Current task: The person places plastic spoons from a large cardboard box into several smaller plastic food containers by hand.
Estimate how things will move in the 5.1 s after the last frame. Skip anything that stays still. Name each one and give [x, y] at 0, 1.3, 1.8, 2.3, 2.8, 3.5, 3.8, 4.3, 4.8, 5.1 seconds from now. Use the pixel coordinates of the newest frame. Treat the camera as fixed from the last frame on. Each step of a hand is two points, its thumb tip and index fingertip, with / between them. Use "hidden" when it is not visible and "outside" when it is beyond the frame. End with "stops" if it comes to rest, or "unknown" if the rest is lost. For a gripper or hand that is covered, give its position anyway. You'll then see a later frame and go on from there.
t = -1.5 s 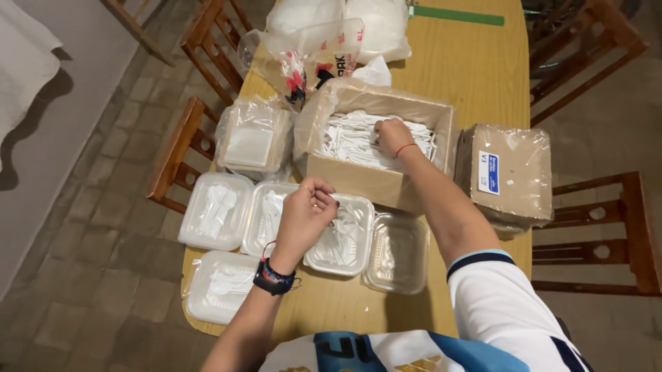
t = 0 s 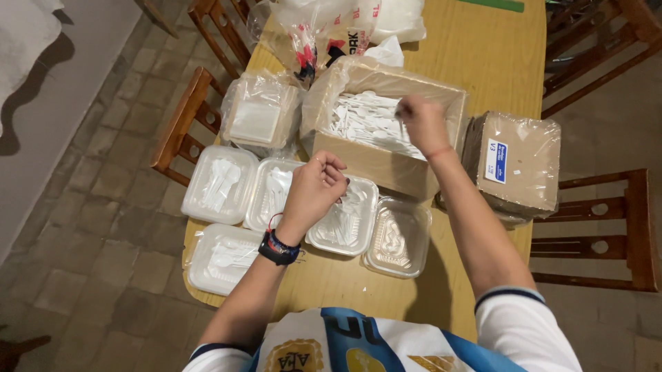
clear plastic bag of white spoons: [344, 205] [348, 208] [349, 190] [345, 196] [346, 207] [346, 211] [338, 210] [346, 183] [342, 186] [332, 184]
white plastic spoon: hidden hidden hidden [407, 103] [375, 179] hidden hidden hidden hidden hidden
left hand: [343, 178]/[341, 169] [340, 179]/[336, 168] [344, 171]/[343, 161] [348, 167]/[345, 156] [349, 170]/[347, 158] [354, 173]/[351, 161] [348, 167]/[345, 153] [302, 189]/[318, 157] [308, 188]/[336, 159] [305, 174]/[334, 162]
right hand: [402, 114]/[402, 112] [381, 156]/[382, 154] [380, 122]/[379, 117] [408, 102]/[412, 88] [385, 176]/[385, 170] [355, 190]/[355, 186] [355, 210]/[348, 183] [402, 177]/[392, 171] [393, 195]/[386, 185] [377, 215]/[377, 196]

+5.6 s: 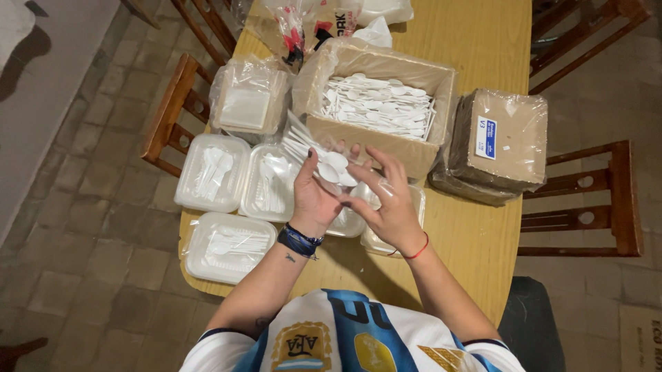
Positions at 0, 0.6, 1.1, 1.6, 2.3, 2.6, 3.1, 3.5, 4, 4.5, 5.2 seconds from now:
clear plastic bag of white spoons: [323, 162] [281, 156] [283, 150] [287, 137] [314, 151] [321, 154] [330, 158] [334, 162] [342, 155] [358, 166] [347, 162]
white plastic spoon: hidden hidden hidden [419, 161] [353, 148] [350, 154] [336, 144] hidden hidden hidden hidden
left hand: [310, 151]/[335, 145] [266, 146]/[277, 137] [269, 139]/[279, 134] [263, 122]/[285, 110] [294, 134]/[316, 121] [302, 139]/[335, 123] [315, 146]/[345, 129] [323, 148]/[354, 131] [307, 157]/[346, 130] [321, 167]/[326, 155] [311, 157]/[313, 154]
right hand: [346, 201]/[352, 167] [393, 92]/[390, 90] [390, 102]/[391, 102] [446, 168]/[456, 156] [390, 178]/[390, 164] [382, 177]/[388, 164] [370, 170]/[375, 158] [366, 169]/[362, 156] [383, 155]/[379, 151] [385, 135]/[380, 136] [415, 148]/[410, 147]

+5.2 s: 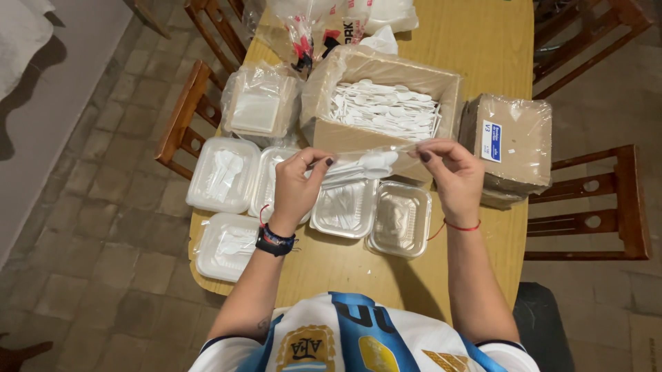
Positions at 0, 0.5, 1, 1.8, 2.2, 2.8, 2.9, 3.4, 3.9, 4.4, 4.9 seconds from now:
clear plastic bag of white spoons: [362, 165] [365, 177] [336, 161] [336, 161] [342, 163] [348, 195] [348, 195] [356, 193] [354, 199] [355, 205] [366, 191]
left hand: [327, 160]/[328, 157] [301, 185]/[347, 177] [287, 152]/[315, 128] [291, 142]/[314, 126] [295, 143]/[316, 126] [358, 207]/[368, 184] [358, 210]/[363, 185] [350, 211]/[351, 207] [349, 208]/[345, 203] [343, 187]/[348, 189] [353, 181]/[362, 178]
right hand: [429, 152]/[425, 151] [397, 136]/[396, 141] [405, 175]/[402, 167] [352, 209]/[363, 178] [375, 193]/[368, 183] [360, 205]/[359, 202] [360, 208]/[360, 205] [364, 214]/[361, 207] [366, 212]/[367, 210] [369, 216]/[372, 214] [418, 103]/[419, 97]

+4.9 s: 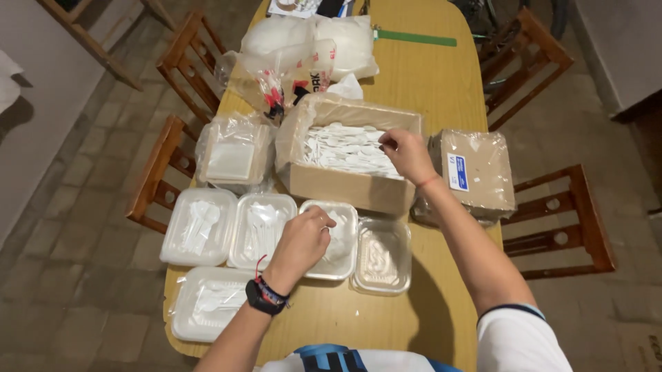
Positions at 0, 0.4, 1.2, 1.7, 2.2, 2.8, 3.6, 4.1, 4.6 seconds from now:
clear plastic bag of white spoons: [337, 238] [341, 228] [333, 238] [335, 244] stops
right hand: [381, 147]/[381, 141] [363, 157]/[360, 154] [379, 171]/[362, 162] [354, 222]/[348, 222] [348, 233]/[343, 236] [345, 236]/[339, 234] [361, 244]/[356, 237] [359, 246]/[352, 242] [357, 246]/[347, 241]

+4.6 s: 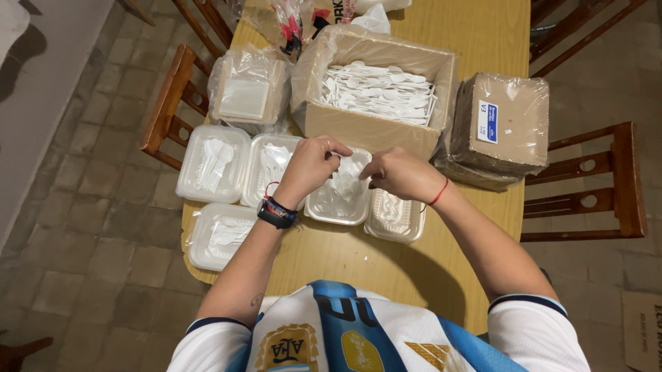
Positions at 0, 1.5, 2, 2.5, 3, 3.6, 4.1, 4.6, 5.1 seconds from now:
white plastic spoon: hidden hidden hidden hidden hidden [380, 150] [352, 154] [392, 136] [374, 164]
left hand: [333, 158]/[348, 152] [336, 160]/[350, 154] [336, 161]/[350, 154] [339, 162]/[353, 155] [344, 166]/[357, 157] [338, 164]/[350, 156] [339, 166]/[350, 159] stops
right hand: [374, 183]/[364, 178] [372, 199]/[358, 190] [372, 200]/[358, 191] [361, 177]/[361, 177] [365, 183]/[360, 188] [401, 145]/[401, 142] [375, 168]/[375, 156] [382, 162]/[387, 140] [365, 171]/[364, 165]

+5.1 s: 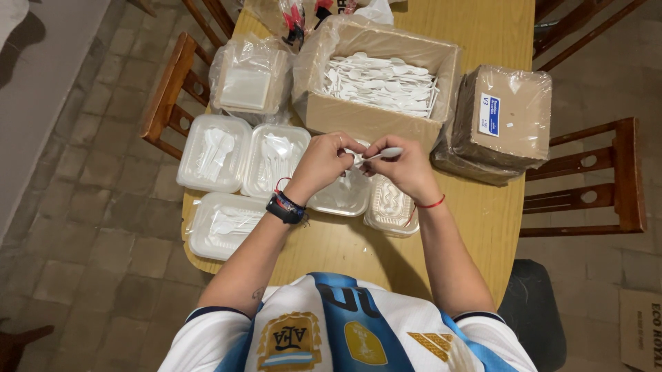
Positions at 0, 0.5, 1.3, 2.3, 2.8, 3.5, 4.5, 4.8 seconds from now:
clear plastic bag of white spoons: [350, 176] [350, 176] [350, 175] [354, 157] [352, 162] [351, 171] [348, 173] [353, 160]
white plastic spoon: [379, 155] [363, 157] hidden hidden hidden hidden hidden hidden
white plastic spoon: hidden hidden hidden hidden [414, 52] [360, 143] hidden hidden
left hand: [348, 158]/[363, 148] [347, 156]/[362, 147] [348, 154]/[361, 143] [343, 145]/[358, 137] [339, 145]/[353, 135] [343, 149]/[358, 139] [345, 152]/[360, 141] [336, 147]/[351, 137]
right hand: [370, 161]/[368, 156] [366, 160]/[366, 154] [354, 166]/[353, 157] [404, 95]/[398, 93] [415, 57]/[420, 43] [371, 140]/[372, 135] [358, 170]/[348, 165] [395, 79]/[395, 77]

